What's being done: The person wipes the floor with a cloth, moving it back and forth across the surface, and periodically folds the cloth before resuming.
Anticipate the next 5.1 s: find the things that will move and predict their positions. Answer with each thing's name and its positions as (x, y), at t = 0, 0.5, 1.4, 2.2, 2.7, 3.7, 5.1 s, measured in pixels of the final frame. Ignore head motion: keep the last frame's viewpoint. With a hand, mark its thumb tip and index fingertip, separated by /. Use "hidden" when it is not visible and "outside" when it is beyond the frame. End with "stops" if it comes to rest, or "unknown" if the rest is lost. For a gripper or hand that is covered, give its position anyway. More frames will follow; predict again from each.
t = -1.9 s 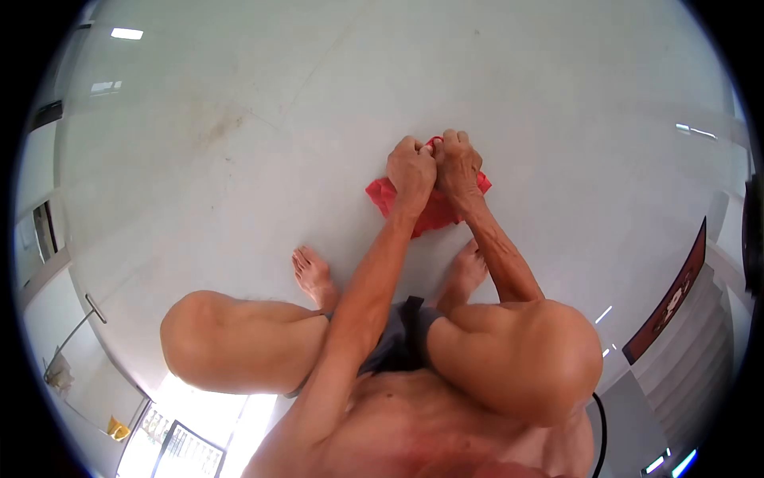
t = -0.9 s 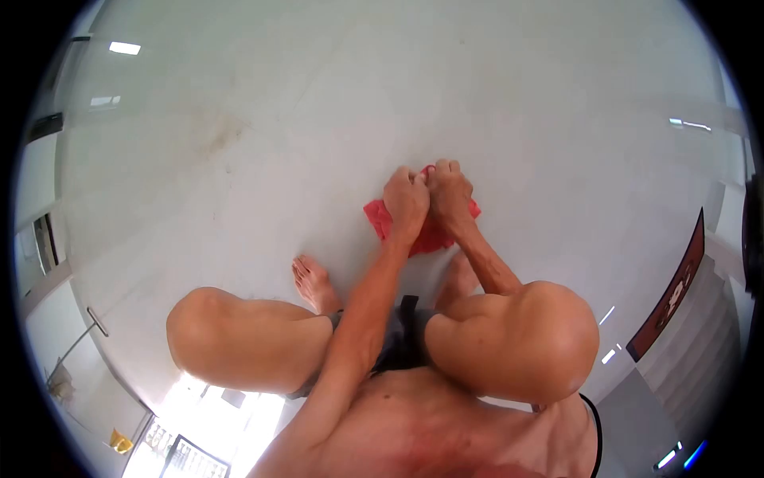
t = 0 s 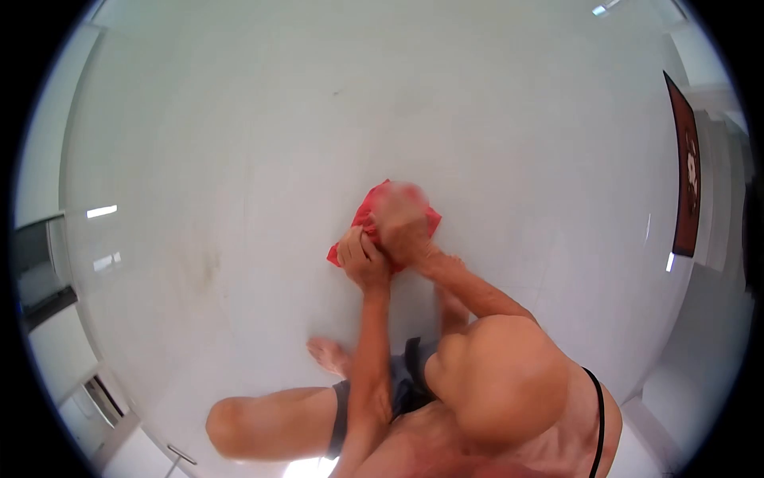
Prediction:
red cloth: (384, 225) (424, 194) (437, 121) (377, 165) (457, 207) (322, 181) (315, 197)
left hand: (369, 234)/(359, 226) (422, 224)/(413, 199) (426, 154)/(427, 129) (366, 202)/(356, 177) (434, 232)/(442, 206) (314, 213)/(302, 193) (310, 239)/(306, 207)
right hand: (377, 219)/(378, 209) (423, 213)/(425, 189) (429, 125)/(441, 106) (366, 181)/(372, 163) (452, 209)/(463, 192) (411, 161)/(420, 170) (320, 198)/(324, 175)

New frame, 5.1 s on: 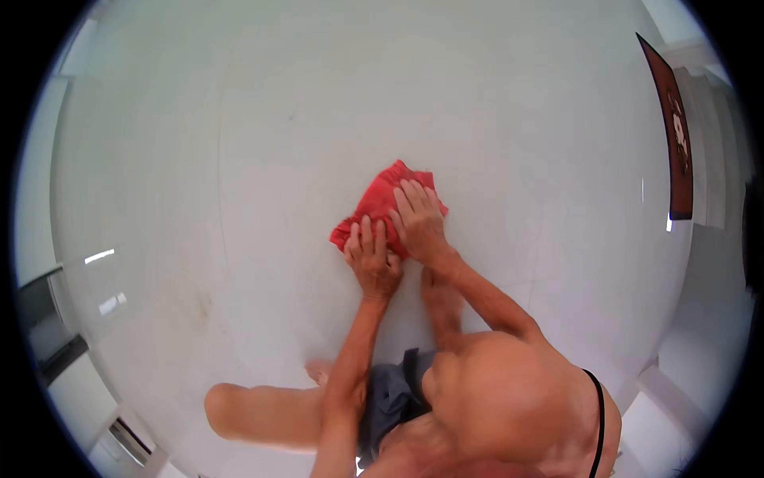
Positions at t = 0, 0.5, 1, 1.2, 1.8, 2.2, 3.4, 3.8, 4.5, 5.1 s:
red cloth: (389, 210) (327, 226) (251, 371) (264, 358) (313, 302) (389, 310) (403, 321) (393, 309) (399, 316) (399, 308)
left hand: (384, 251)/(379, 222) (320, 253)/(314, 227) (259, 383)/(242, 377) (274, 372)/(258, 366) (315, 316)/(302, 302) (395, 326)/(387, 308) (398, 339)/(396, 324) (388, 328)/(384, 311) (386, 350)/(381, 337) (413, 337)/(422, 322)
right hand: (396, 211)/(400, 189) (327, 235)/(342, 212) (251, 385)/(241, 369) (267, 373)/(256, 357) (319, 309)/(320, 293) (403, 317)/(410, 300) (410, 326)/(419, 310) (395, 315)/(405, 297) (401, 318)/(407, 301) (425, 314)/(425, 289)

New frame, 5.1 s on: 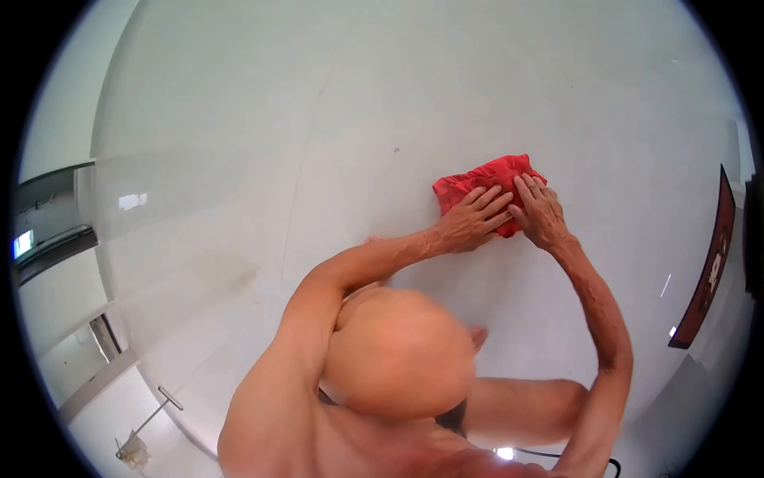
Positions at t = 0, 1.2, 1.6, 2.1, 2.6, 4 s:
red cloth: (491, 195) (429, 129) (393, 78) (295, 198) (330, 69) (382, 161)
left hand: (497, 235)/(513, 213) (438, 166)/(445, 132) (416, 103)/(404, 73) (326, 217)/(302, 192) (361, 82)/(342, 56) (383, 126)/(375, 115)
right hand: (516, 209)/(522, 180) (446, 135)/(457, 120) (404, 73)/(415, 62) (293, 203)/(291, 179) (346, 63)/(350, 47) (398, 116)/(410, 108)

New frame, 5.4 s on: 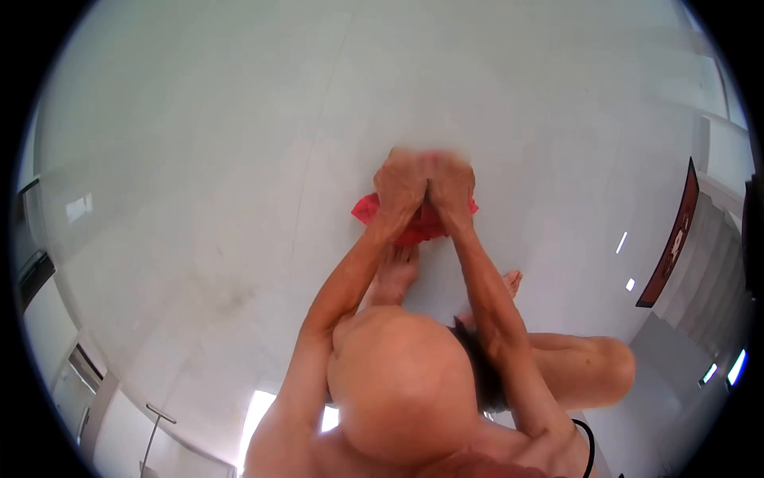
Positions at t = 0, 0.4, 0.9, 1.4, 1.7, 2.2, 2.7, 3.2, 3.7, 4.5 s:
red cloth: (419, 207) (415, 200) (415, 204) (413, 194) (413, 192) (413, 203) (410, 207) (415, 192) (413, 196) (414, 204)
left hand: (422, 155)/(413, 160) (418, 143)/(410, 149) (419, 148)/(409, 152) (421, 144)/(409, 150) (421, 144)/(411, 151) (422, 145)/(410, 151) (421, 150)/(409, 157) (422, 142)/(412, 148) (419, 147)/(410, 147) (416, 172)/(422, 164)
right hand: (432, 152)/(439, 161) (433, 142)/(439, 152) (430, 144)/(437, 155) (433, 142)/(437, 153) (433, 142)/(438, 152) (431, 143)/(438, 154) (432, 149)/(436, 160) (433, 141)/(439, 149) (434, 143)/(438, 150) (459, 168)/(452, 162)

